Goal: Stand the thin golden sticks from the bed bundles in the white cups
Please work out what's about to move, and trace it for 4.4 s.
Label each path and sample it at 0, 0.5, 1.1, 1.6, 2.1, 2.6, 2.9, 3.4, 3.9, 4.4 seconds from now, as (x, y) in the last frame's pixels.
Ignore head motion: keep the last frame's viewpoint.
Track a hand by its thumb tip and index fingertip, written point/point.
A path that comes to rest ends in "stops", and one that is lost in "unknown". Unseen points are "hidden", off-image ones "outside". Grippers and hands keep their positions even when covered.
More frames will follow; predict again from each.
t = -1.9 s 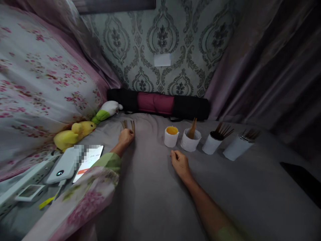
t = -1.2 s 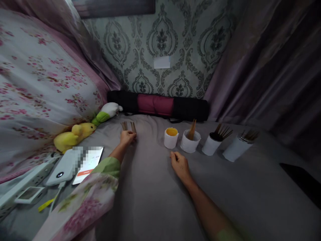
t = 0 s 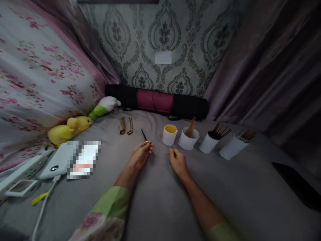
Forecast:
thin golden stick: (145, 137) (153, 143) (156, 144) (158, 141) (165, 141) (170, 144) (172, 145) (173, 145) (173, 145) (175, 144)
left hand: (151, 144)/(151, 142) (160, 153)/(160, 150) (163, 158)/(164, 155) (164, 159)/(166, 156) (164, 163)/(169, 158) (166, 165)/(172, 161) (166, 167)/(173, 162) (166, 166)/(172, 162) stops

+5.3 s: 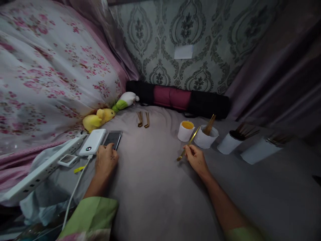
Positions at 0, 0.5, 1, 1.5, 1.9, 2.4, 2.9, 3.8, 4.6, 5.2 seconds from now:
thin golden stick: (189, 143) (188, 143) (189, 145) (197, 148) (200, 150) (207, 159) (209, 159) (224, 141) (227, 123) (220, 126)
left hand: (114, 149)/(114, 144) (130, 150)/(133, 146) (173, 162)/(175, 159) (185, 164)/(189, 164) (189, 168)/(192, 165) (195, 177)/(197, 170) (198, 180)/(197, 171) (188, 167)/(191, 165) (185, 165)/(188, 163) (186, 164)/(188, 163)
right hand: (186, 146)/(183, 149) (185, 147)/(182, 149) (186, 149)/(184, 151) (195, 152)/(192, 152) (198, 153)/(194, 155) (206, 157)/(200, 159) (226, 137)/(219, 140) (254, 116)/(247, 122) (250, 101)/(242, 105) (231, 108)/(227, 113)

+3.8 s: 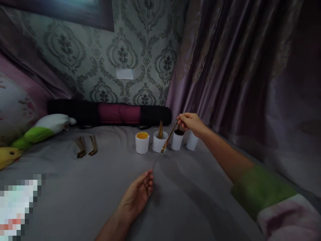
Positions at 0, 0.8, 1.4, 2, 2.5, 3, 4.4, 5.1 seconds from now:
thin golden stick: (170, 137) (169, 124) (166, 128) (165, 130) (163, 131) (163, 130) (162, 131) hidden
right hand: (179, 115)/(177, 119) (176, 106)/(173, 109) (168, 113)/(167, 117) (166, 118)/(165, 121) (165, 120)/(163, 123) (163, 121)/(162, 124) (162, 127)/(161, 129) (165, 126)/(163, 128)

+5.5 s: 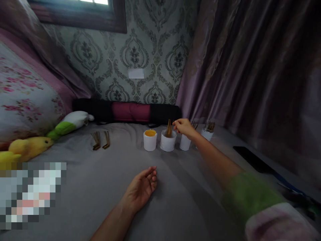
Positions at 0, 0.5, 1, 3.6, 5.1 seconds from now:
left hand: (152, 169)/(155, 168) (152, 169)/(154, 168) (152, 169)/(154, 169) (107, 144)/(108, 143) unknown
right hand: (174, 122)/(172, 125) (165, 137)/(163, 142) (159, 153)/(157, 159) (157, 154)/(156, 161) (157, 155)/(155, 161)

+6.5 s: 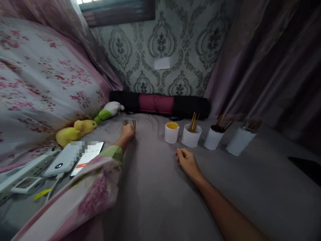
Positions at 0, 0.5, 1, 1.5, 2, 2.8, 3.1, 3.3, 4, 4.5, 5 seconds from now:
thin golden stick: hidden hidden (137, 126) (140, 129) (143, 132) (149, 136) (152, 138) (154, 138) (158, 139) (161, 135) (168, 135)

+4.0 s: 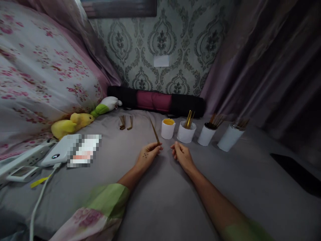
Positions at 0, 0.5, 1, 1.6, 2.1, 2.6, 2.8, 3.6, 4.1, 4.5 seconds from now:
thin golden stick: (155, 133) (158, 129) (165, 130) (173, 137) (174, 140) (176, 141) (176, 141) (178, 141) (177, 144) (177, 144)
left hand: (161, 147)/(163, 144) (161, 149)/(164, 146) (161, 150)/(164, 147) (160, 153)/(164, 148) (160, 154)/(164, 149) (162, 156)/(164, 151) (161, 155)/(165, 151) (161, 153)/(165, 152) (163, 150)/(165, 152) (167, 152)/(168, 155)

